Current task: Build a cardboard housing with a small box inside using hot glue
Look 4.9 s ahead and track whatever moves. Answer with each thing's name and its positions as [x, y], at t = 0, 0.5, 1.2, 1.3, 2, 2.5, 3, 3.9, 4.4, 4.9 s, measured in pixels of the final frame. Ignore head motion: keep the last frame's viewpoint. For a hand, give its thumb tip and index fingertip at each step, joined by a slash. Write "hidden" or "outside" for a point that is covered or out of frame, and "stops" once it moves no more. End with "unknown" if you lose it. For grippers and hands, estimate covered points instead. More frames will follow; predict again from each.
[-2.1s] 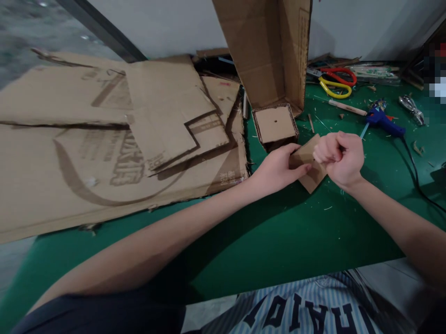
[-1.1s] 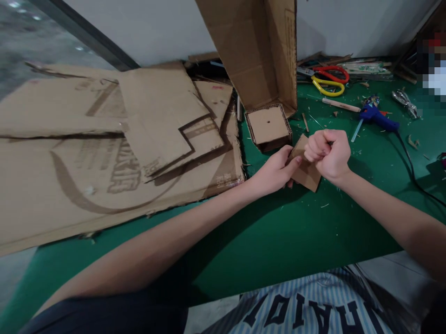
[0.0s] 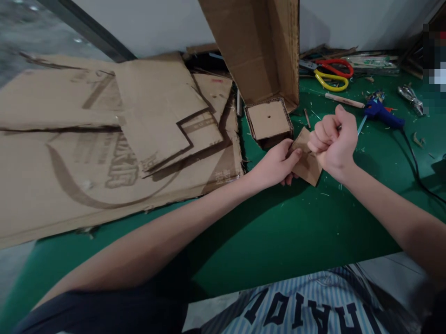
right hand: [346, 84]/[338, 139] [333, 90]/[334, 139] [307, 113]/[321, 148] [311, 107]/[322, 146] [310, 110]/[321, 145] [343, 100]/[355, 133] [306, 130]/[321, 155] [303, 114]/[322, 145] [325, 98]/[333, 141] [323, 96]/[331, 144]

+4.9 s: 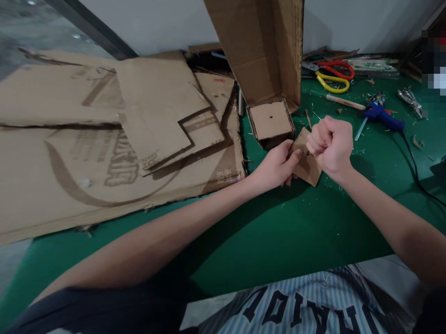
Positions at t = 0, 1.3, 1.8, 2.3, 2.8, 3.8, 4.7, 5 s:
flat cardboard square with hole: [307, 158] [306, 159] [305, 157] [305, 160] [306, 159] [303, 145] stops
left hand: [301, 151]/[299, 156] [300, 151]/[296, 156] [300, 150]/[296, 155] [301, 150]/[297, 156] [302, 149]/[297, 156] [310, 151]/[297, 148] stops
right hand: [326, 98]/[332, 145] [318, 104]/[326, 139] [313, 112]/[323, 142] [314, 107]/[321, 139] [322, 95]/[328, 137] [323, 102]/[340, 141] [321, 97]/[325, 143] [337, 87]/[333, 144]

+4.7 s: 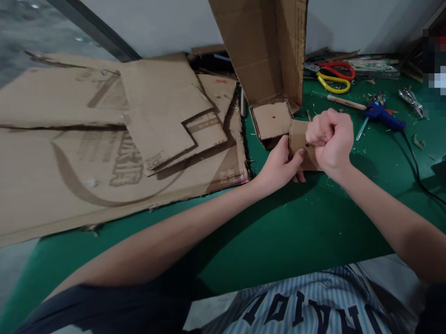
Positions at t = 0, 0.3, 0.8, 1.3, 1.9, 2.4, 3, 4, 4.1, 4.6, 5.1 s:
flat cardboard square with hole: [304, 147] [305, 145] [305, 149] [307, 153] [304, 140] [300, 137] [304, 137] [309, 132] [308, 131] [302, 135] [302, 136]
thin pointed metal tool: [311, 142] [310, 142] hidden hidden [336, 141] [311, 156] [313, 153] hidden hidden hidden hidden
left hand: [311, 149]/[297, 149] [313, 148]/[298, 148] [313, 148]/[295, 151] [311, 152]/[293, 155] [304, 149]/[290, 149] [302, 150]/[292, 146] [303, 150]/[296, 141] [299, 151]/[310, 141] [297, 144]/[307, 139] [296, 144]/[296, 149] [285, 140]/[290, 142]
right hand: [324, 97]/[328, 142] [340, 87]/[336, 143] [315, 107]/[322, 145] [332, 94]/[330, 144] [311, 140]/[315, 150] [309, 145]/[308, 154] [309, 145]/[308, 151] [319, 122]/[292, 125] [319, 123]/[292, 127] [307, 132]/[282, 129] [307, 136]/[283, 128]

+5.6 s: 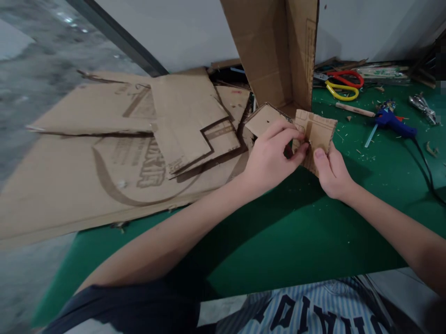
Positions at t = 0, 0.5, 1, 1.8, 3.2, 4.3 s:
flat cardboard square with hole: [314, 139] [304, 136] [313, 136] [321, 131] [337, 121] [351, 129]
small cardboard box: [266, 122] [266, 122] [266, 122] [266, 122] [266, 122] [310, 114]
left hand: [301, 145]/[303, 144] [298, 147]/[298, 149] [303, 150]/[306, 152] [315, 160]/[323, 136] [286, 148]/[276, 107] [271, 96]/[272, 93]
right hand: [313, 150]/[299, 133] [301, 156]/[297, 134] [314, 143]/[298, 127] [326, 135]/[309, 126] [338, 133]/[334, 116] [306, 144]/[322, 102]

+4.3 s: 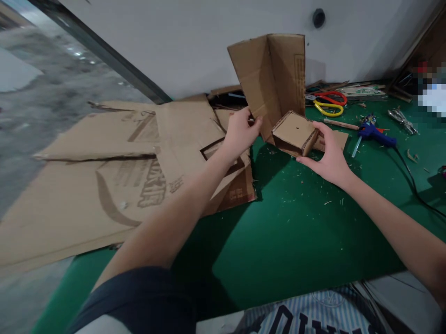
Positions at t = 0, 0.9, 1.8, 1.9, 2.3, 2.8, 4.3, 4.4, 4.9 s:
flat cardboard square with hole: [336, 140] [336, 140] [336, 140] [336, 140] [346, 141] [332, 143] stops
small cardboard box: [295, 135] [285, 146] [278, 141] [277, 140] [275, 144] [276, 139] [252, 107] [253, 109] [225, 95]
tall cardboard housing: [272, 85] [273, 96] [269, 94] [268, 96] [270, 99] [272, 96] [242, 73] [240, 73] [204, 58]
left hand: [264, 117]/[266, 114] [263, 131]/[265, 123] unknown
right hand: [297, 158]/[309, 121] [305, 144]/[302, 123] [299, 139]/[302, 138] [301, 148]/[304, 146] [313, 142]/[312, 144] [306, 154]/[303, 145] [265, 149]/[279, 151] [258, 150]/[281, 149] [270, 187]/[274, 196]

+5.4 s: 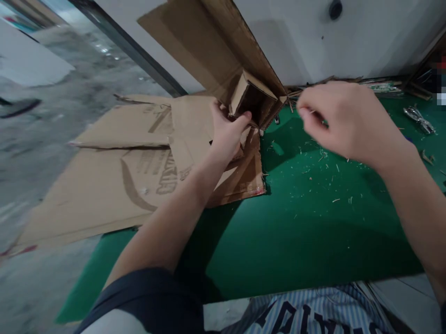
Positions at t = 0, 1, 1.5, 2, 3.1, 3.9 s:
small cardboard box: [252, 99] [270, 118] [280, 129] [284, 136] [271, 148] [278, 152]
tall cardboard housing: [216, 51] [253, 68] [272, 77] [278, 84] [274, 105] [278, 105]
right hand: [302, 113]/[298, 122] [290, 163]/[296, 146] [304, 153]/[303, 151] [319, 141]/[316, 144] [333, 155]/[326, 157] [329, 152]/[326, 155]

